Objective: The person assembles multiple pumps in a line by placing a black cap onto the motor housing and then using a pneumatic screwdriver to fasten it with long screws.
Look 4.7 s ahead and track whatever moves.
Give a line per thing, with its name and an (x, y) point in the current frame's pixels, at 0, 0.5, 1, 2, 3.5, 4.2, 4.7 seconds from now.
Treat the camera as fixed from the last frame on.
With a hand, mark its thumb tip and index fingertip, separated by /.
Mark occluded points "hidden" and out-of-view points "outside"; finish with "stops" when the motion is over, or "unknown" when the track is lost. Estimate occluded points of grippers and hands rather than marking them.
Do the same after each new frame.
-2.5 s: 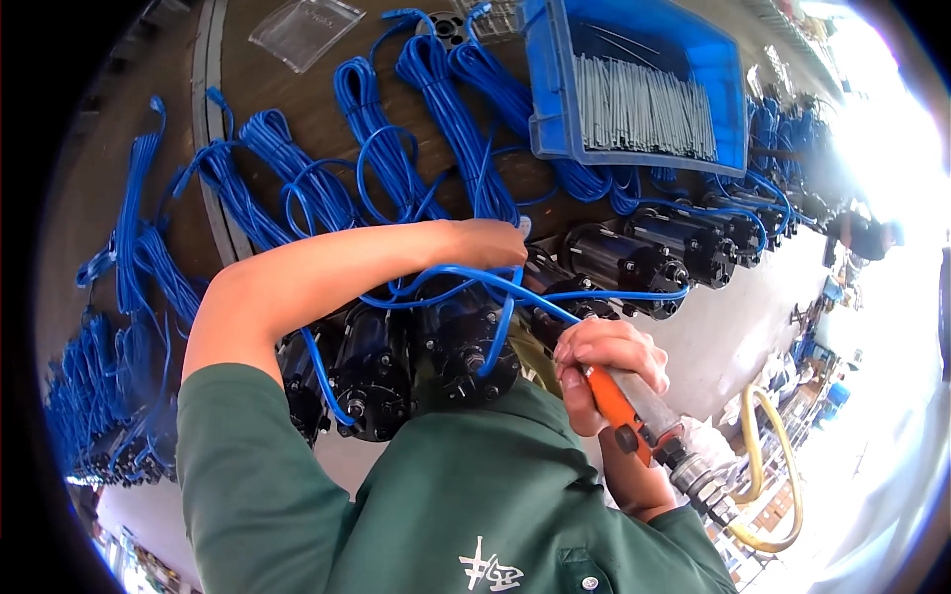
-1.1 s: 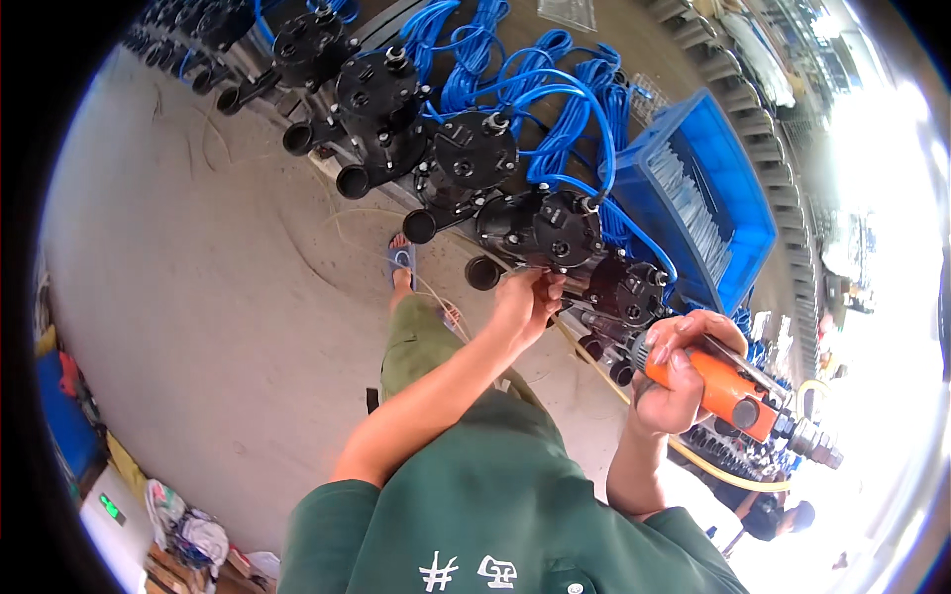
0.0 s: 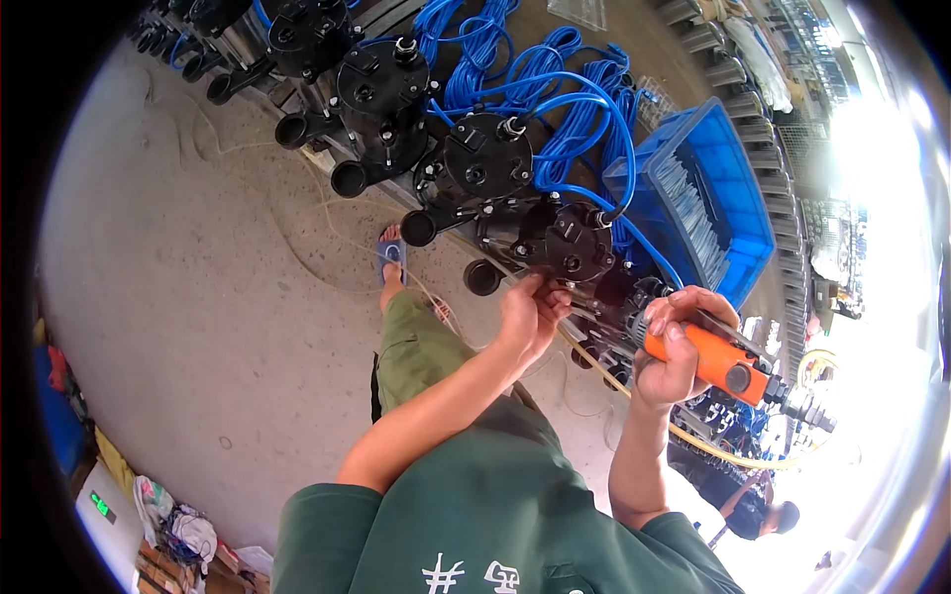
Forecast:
orange pneumatic screwdriver: (710, 358) (674, 325) (676, 319) (688, 252) (739, 317) (698, 334) (664, 307)
left hand: (538, 274)/(553, 272) (541, 302)/(534, 309) (540, 280)/(496, 217) (545, 275)/(522, 210) (514, 268)/(491, 245) (535, 279)/(532, 274) (539, 284)/(541, 272)
right hand: (675, 329)/(705, 294) (627, 297)/(649, 274) (632, 291)/(652, 261) (628, 225)/(649, 180) (714, 299)/(734, 279) (669, 326)/(681, 305) (644, 310)/(655, 288)

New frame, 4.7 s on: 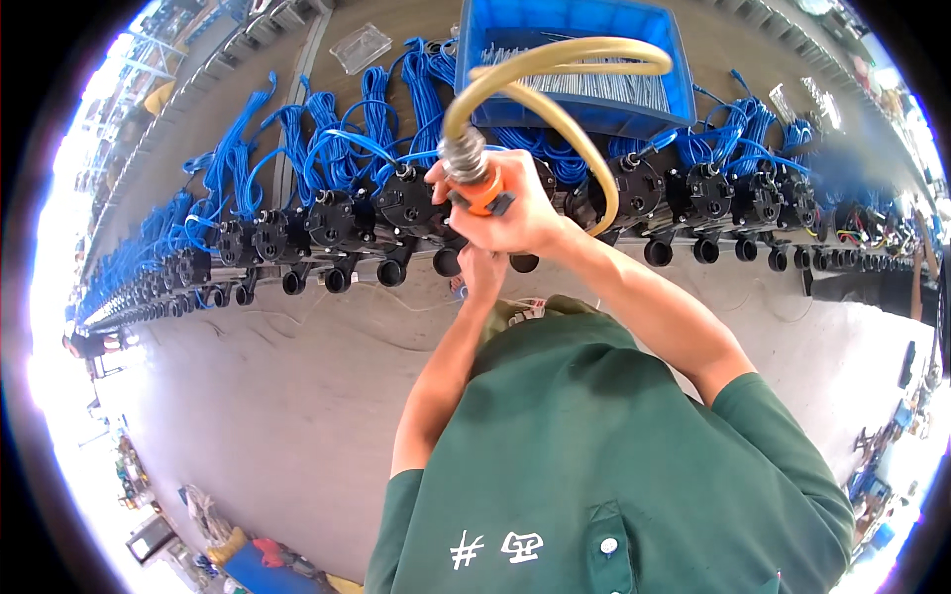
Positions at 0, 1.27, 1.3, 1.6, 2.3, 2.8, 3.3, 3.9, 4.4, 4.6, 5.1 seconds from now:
orange pneumatic screwdriver: (478, 184) (624, 115) (616, 123) (602, 146) (520, 105) (503, 143) (655, 105) (653, 183) (632, 168) (625, 167) (593, 175)
left hand: (504, 238)/(498, 229) (528, 205)/(526, 206) (529, 205)/(527, 206) (531, 205)/(532, 206) (496, 212)/(500, 208) (502, 211)/(500, 208) (395, 109)/(389, 109) (555, 226)/(559, 217) (550, 232)/(555, 227) (551, 233)/(556, 229) (549, 235)/(555, 236)
right hand: (461, 205)/(443, 186) (584, 120)/(608, 106) (575, 125)/(596, 109) (562, 140)/(571, 124) (494, 136)/(512, 98) (475, 142)/(472, 123) (606, 122)/(629, 77) (613, 193)/(608, 153) (595, 181)/(588, 141) (587, 182)/(581, 143) (553, 198)/(545, 172)

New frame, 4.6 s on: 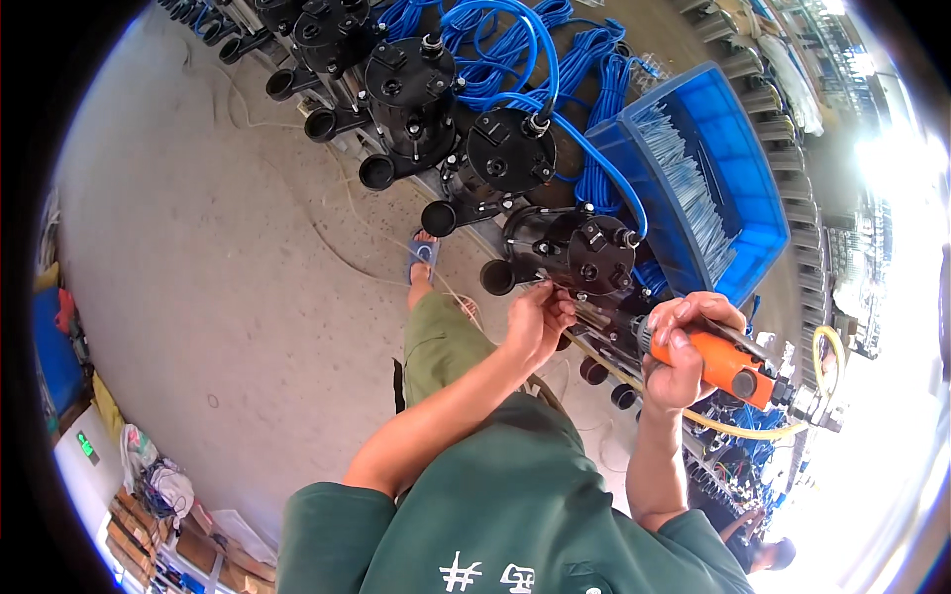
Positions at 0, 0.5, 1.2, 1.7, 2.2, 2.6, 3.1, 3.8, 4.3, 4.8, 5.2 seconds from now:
orange pneumatic screwdriver: (716, 361) (683, 331) (682, 328) (695, 321) (682, 326) (659, 263) (642, 222) (713, 252) (741, 285) (725, 363) (722, 399)
black pump with blue cable: (576, 252) (576, 252) (576, 252) (576, 252) (576, 252) (563, 249) (539, 253) (563, 239) (565, 230) stops
left hand: (548, 284)/(557, 286) (545, 284)/(546, 287) (543, 276)/(557, 270) (550, 276)/(561, 275) (543, 282)/(522, 262) (556, 282)/(528, 217) (540, 276)/(524, 220) (542, 276)/(533, 203) (542, 262)/(528, 188) (552, 312)/(554, 300) (557, 300)/(557, 294)
right hand: (679, 334)/(708, 307) (634, 306)/(654, 285) (635, 306)/(656, 277) (651, 300)/(675, 271) (628, 303)/(646, 280) (592, 246)/(609, 210) (590, 218)/(596, 189) (687, 244)/(697, 230) (710, 265)/(729, 246) (696, 338)/(714, 316) (686, 369)/(714, 338)

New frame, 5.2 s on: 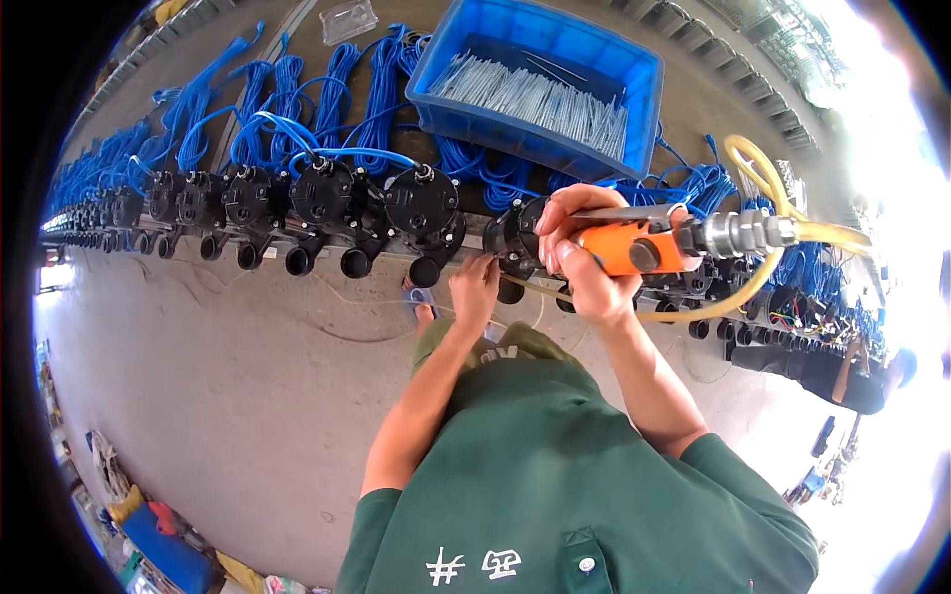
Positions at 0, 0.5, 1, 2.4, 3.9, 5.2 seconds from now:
orange pneumatic screwdriver: (627, 247) (561, 243) (721, 280) (672, 211) (765, 291) (676, 253)
left hand: (496, 263)/(493, 258) (492, 266)/(491, 257) (537, 181)/(538, 182) (516, 227)/(518, 227) (519, 262)/(530, 262) (549, 268)/(558, 265)
right hand: (559, 244)/(559, 195) (518, 250)/(508, 205) (677, 242)/(683, 222) (627, 190)/(635, 182) (728, 285)/(752, 220) (626, 245)/(636, 214)

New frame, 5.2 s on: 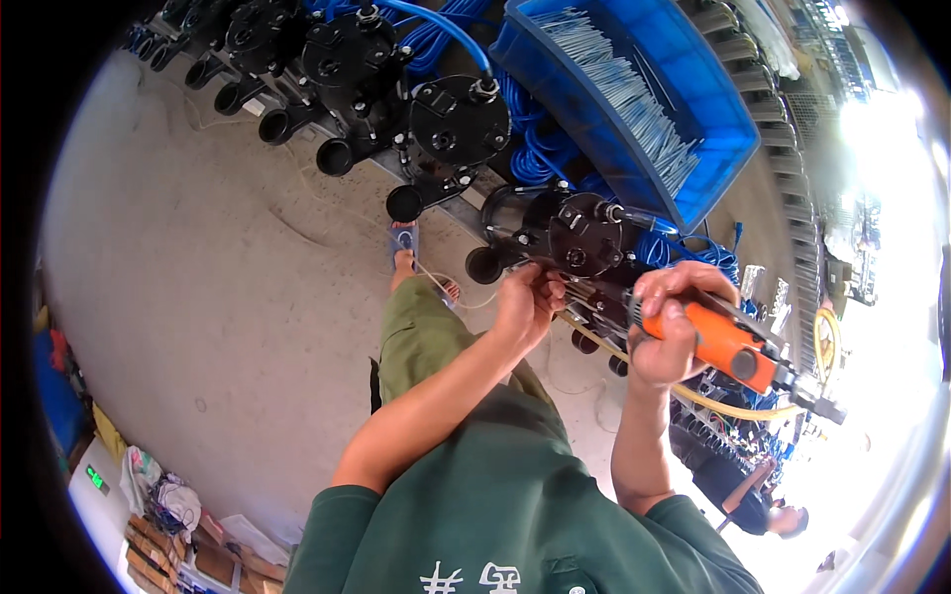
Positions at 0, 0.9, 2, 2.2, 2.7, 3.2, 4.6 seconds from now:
orange pneumatic screwdriver: (718, 342) (699, 309) (787, 326) (719, 250) (719, 212) (713, 326) (749, 416)
left hand: (539, 265)/(551, 267) (543, 266)/(509, 195) (529, 259)/(516, 187) (516, 252)/(502, 194) (538, 273)/(537, 264) (536, 269)/(538, 265) (592, 260)/(599, 278)
right hand: (670, 303)/(698, 277) (621, 270)/(636, 226) (745, 269)/(771, 233) (686, 227)/(701, 215) (686, 210)/(702, 186) (674, 319)/(685, 300) (730, 372)/(747, 368)

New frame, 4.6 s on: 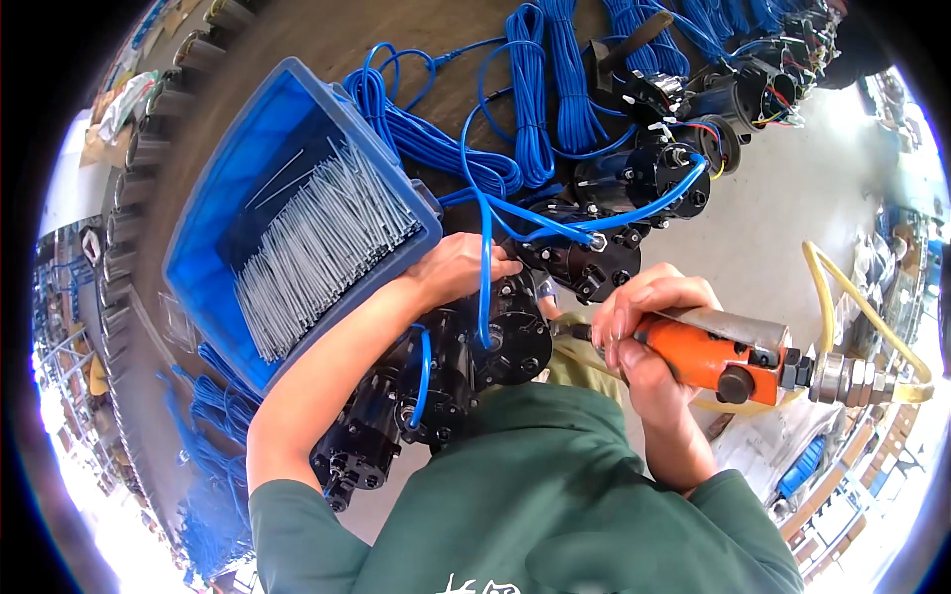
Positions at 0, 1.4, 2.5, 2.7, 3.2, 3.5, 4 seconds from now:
orange pneumatic screwdriver: (706, 356) (589, 324) (538, 422) (504, 382) (458, 394) (499, 439) (704, 362)
left hand: (485, 275)/(508, 264) (504, 261)/(507, 261) (470, 294)/(465, 291) (470, 296)/(468, 289) (447, 300)/(441, 308) (361, 396)/(360, 378) (525, 299)/(529, 283)
right hand: (619, 341)/(635, 302) (527, 302)/(528, 259) (474, 403)/(463, 368) (442, 367)/(428, 355) (435, 410)/(405, 384) (467, 456)/(425, 432) (642, 372)/(617, 352)

